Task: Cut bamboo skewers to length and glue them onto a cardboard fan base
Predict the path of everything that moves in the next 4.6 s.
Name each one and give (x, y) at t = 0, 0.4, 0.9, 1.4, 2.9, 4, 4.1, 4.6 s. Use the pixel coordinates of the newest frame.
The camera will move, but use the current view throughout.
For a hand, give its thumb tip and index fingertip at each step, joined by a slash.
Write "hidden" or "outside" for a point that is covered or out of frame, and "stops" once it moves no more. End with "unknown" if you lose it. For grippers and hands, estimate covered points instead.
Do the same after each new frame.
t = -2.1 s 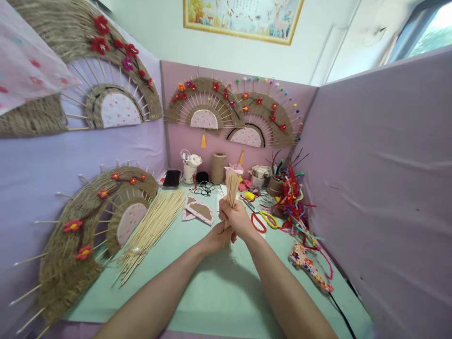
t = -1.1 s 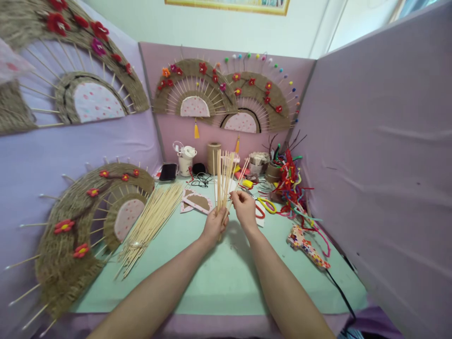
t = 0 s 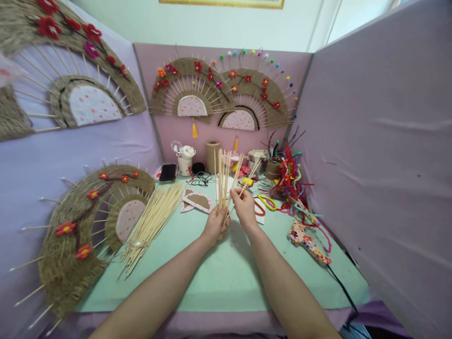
bundle of bamboo skewers: (226, 193) (227, 193) (229, 193) (230, 193) (233, 194) stops

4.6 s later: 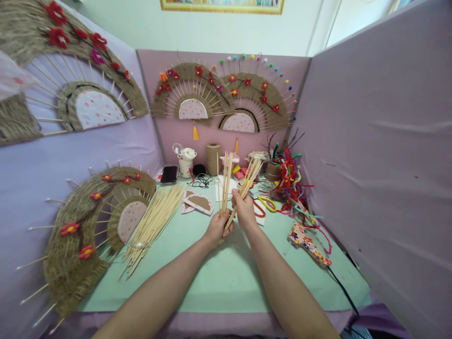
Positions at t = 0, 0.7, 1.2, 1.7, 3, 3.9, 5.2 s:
bundle of bamboo skewers: (236, 196) (238, 197) (238, 198) (237, 198) (238, 198) (240, 206) (233, 199)

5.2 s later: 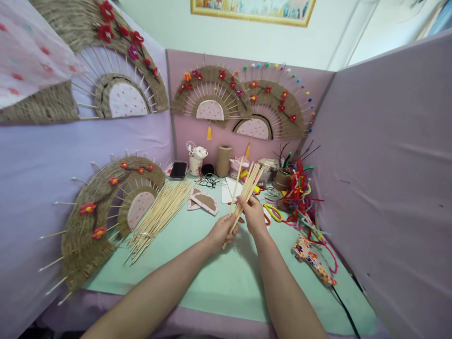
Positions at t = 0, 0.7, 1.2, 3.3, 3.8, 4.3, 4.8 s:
bundle of bamboo skewers: (242, 202) (245, 200) (245, 200) (244, 208) stops
left hand: (236, 211)/(241, 221) (236, 210)/(239, 217) (235, 209)/(237, 215) (157, 207)/(158, 206) (167, 207)/(165, 207) (167, 206)/(167, 207) (229, 194)/(224, 198)

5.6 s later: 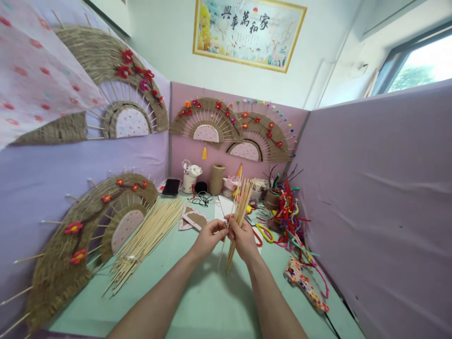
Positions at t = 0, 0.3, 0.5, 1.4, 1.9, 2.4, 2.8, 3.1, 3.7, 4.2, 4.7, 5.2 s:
bundle of bamboo skewers: (237, 224) (237, 217) (236, 217) (235, 220) (249, 209) (234, 258) (238, 276) (213, 214) (214, 216) (225, 240) (223, 267) (223, 273)
left hand: (230, 228)/(227, 231) (227, 225)/(225, 221) (232, 232)/(230, 228) (238, 243)/(233, 254) (232, 242)/(231, 233) (216, 251)/(218, 240) (210, 267)/(208, 270) (195, 237)/(195, 239) (193, 237)/(194, 238) (199, 252)/(200, 255) (210, 265)/(211, 259) (220, 290)/(214, 251)
right hand: (230, 216)/(226, 217) (229, 211)/(225, 218) (227, 212)/(225, 217) (232, 216)/(229, 226) (238, 210)/(239, 222) (223, 252)/(223, 254) (219, 270)/(222, 261) (242, 236)/(241, 227) (214, 290)/(217, 255) outside (226, 275)/(226, 249) (221, 288)/(226, 254)

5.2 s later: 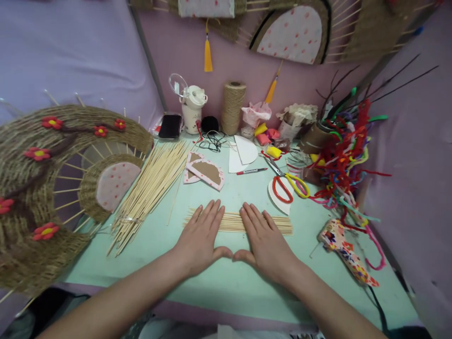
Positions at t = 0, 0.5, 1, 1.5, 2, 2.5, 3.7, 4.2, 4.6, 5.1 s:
clear plastic protractor: (296, 161) (296, 161) (296, 161) (296, 161) (296, 161) (302, 158) (181, 199) (182, 207) (184, 206) (187, 209)
left hand: (233, 254)/(226, 210) (234, 254)/(225, 209) (216, 225)/(222, 211) (229, 248)/(226, 208) (242, 200)/(246, 178) (301, 157)/(301, 152) (181, 198)/(183, 202) (179, 207)/(178, 210) (183, 205)/(180, 208) (187, 206)/(184, 210)

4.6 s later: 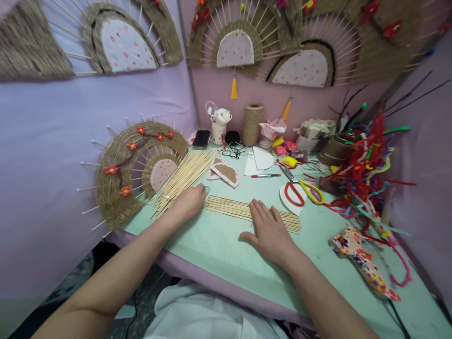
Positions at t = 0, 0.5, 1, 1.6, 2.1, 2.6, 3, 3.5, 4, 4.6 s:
left hand: (204, 190)/(202, 194) (207, 191)/(205, 196) (203, 193)/(201, 196) (207, 192)/(206, 197) (199, 184)/(200, 187) (217, 205)/(222, 192) (220, 211)/(227, 201) (227, 215)/(233, 200) (229, 214)/(235, 204) (229, 212)/(235, 204)
right hand: (239, 232)/(251, 203) (238, 233)/(250, 202) (213, 227)/(227, 198) unknown

